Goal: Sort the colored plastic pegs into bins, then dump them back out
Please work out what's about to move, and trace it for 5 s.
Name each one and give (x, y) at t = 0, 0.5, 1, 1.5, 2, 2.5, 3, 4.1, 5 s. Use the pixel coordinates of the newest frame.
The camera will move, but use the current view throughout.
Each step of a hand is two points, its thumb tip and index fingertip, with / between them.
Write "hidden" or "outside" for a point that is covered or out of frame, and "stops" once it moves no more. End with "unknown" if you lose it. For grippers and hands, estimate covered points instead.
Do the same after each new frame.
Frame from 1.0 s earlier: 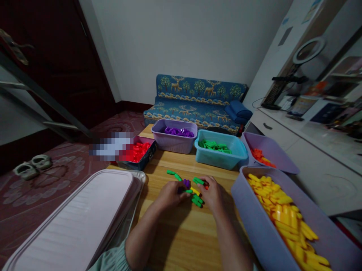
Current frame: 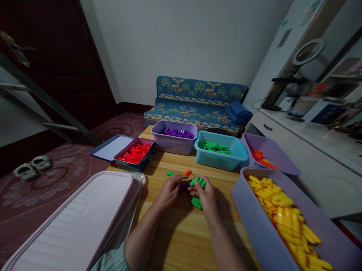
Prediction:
bunch of green pegs: (198, 182) (197, 182) (192, 182) (192, 182) (192, 185) (211, 169) hidden hidden hidden
bunch of purple pegs: (184, 187) (184, 187) (184, 187) (184, 187) (184, 187) (184, 187) (184, 187) (188, 177) (189, 188)
left hand: (179, 183)/(188, 177) (173, 183)/(179, 180) (178, 180)/(181, 176) (188, 181)/(189, 177) (186, 185)/(188, 180) (185, 185)/(189, 180) (181, 184)/(187, 180) (183, 179)/(183, 172) (177, 194)/(175, 182)
right hand: (194, 179)/(195, 177) (192, 180)/(193, 178) (187, 182)/(189, 178) (189, 180)/(190, 178) (189, 182)/(189, 180) (205, 167)/(208, 165) (218, 143)/(219, 141) (193, 176)/(193, 172) (194, 177)/(194, 178)

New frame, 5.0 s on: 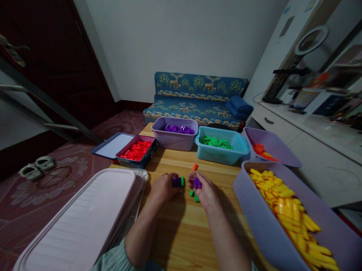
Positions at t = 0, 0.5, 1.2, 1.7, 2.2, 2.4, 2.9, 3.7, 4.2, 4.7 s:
bunch of purple pegs: (191, 182) (192, 181) (181, 180) (182, 180) (186, 177) (187, 177) (187, 175) (184, 175) (182, 152) (182, 129)
left hand: (180, 189)/(177, 177) (183, 172)/(181, 176) (182, 171)/(187, 175) (182, 171)/(184, 176) (185, 176)/(189, 183) (186, 177)/(189, 184) (186, 173)/(188, 176) (190, 177)/(189, 174) (185, 148)/(185, 146) (182, 125)/(181, 121)
right hand: (195, 172)/(195, 173) (193, 174)/(194, 171) (176, 187)/(179, 167) (187, 188)/(177, 169) (190, 177)/(190, 165) (191, 177)/(190, 167) (189, 177)/(189, 169) (189, 180)/(187, 173) (183, 152)/(181, 146) (183, 128)/(184, 123)

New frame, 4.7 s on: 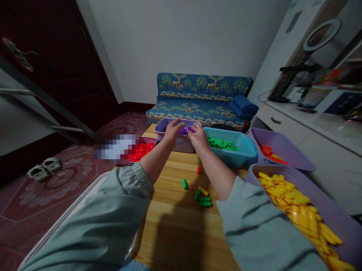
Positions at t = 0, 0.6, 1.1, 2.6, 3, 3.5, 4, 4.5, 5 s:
bunch of green pegs: (204, 201) (201, 199) (195, 190) (189, 189) (191, 190) (183, 187) (184, 187) (186, 189) (187, 189)
orange peg: (199, 169) (199, 169) (199, 169) (203, 180) (197, 186) (191, 181) (193, 182) (202, 175) (251, 144)
yellow peg: (203, 191) (203, 191) (197, 186) (209, 177) (202, 179) (200, 183) (197, 186) (207, 179) (248, 155)
left hand: (186, 127)/(184, 122) (190, 194)/(194, 189) (185, 192)/(194, 180) (192, 190)/(196, 186) (195, 182)/(194, 179) (189, 177)/(186, 178) (192, 179)/(188, 178) (193, 180)/(190, 180) (194, 181)/(191, 181)
right hand: (187, 130)/(188, 124) (203, 205)/(200, 185) (196, 193)/(194, 182) (203, 174)/(202, 180) (196, 178)/(194, 178) (191, 182)/(192, 183) (189, 184)/(193, 189) (199, 176)/(201, 182) (250, 139)/(245, 146)

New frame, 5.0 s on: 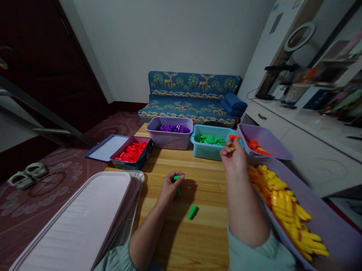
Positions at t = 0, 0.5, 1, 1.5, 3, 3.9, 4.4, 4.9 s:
bunch of green pegs: (178, 183) (177, 183) (189, 200) (189, 195) (190, 176) (183, 183) (184, 177) (188, 183)
yellow peg: (232, 148) (207, 169) (210, 161) hidden hidden hidden hidden hidden
left hand: (186, 175)/(183, 176) (186, 177)/(184, 177) (198, 213)/(193, 200) (193, 199)/(192, 197) (185, 175)/(184, 169) (178, 169)/(184, 173) (185, 179)/(183, 171) (188, 180)/(185, 176)
right hand: (235, 134)/(231, 140) (212, 162)/(207, 163) (209, 162)/(208, 161) (218, 160)/(210, 160) (188, 175)/(189, 172) (218, 141)/(210, 138) (186, 178)/(186, 172) (187, 184)/(188, 182)

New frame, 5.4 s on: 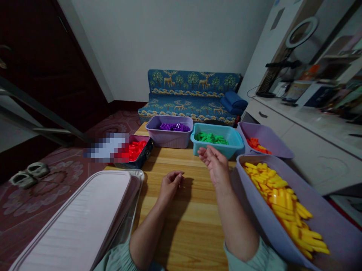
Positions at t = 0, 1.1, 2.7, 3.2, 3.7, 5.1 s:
pink plastic lid: (78, 218) (78, 218) outside (40, 208) hidden (169, 197)
left hand: (184, 173)/(184, 173) (183, 179)/(188, 177) (130, 189)/(123, 191) (77, 156)/(87, 142) (157, 154)/(165, 148) unknown
right hand: (206, 150)/(205, 148) (183, 179)/(183, 182) unknown

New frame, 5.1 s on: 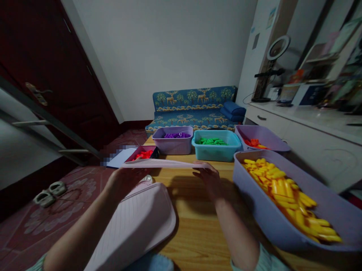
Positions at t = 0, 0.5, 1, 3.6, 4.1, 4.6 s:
pink plastic lid: (165, 164) (167, 178) (162, 174) (172, 131) (168, 129) (168, 131)
right hand: (200, 167)/(198, 166) (209, 161)/(204, 157) (196, 168)/(191, 163) (178, 138)/(181, 133) (176, 137)/(177, 134) unknown

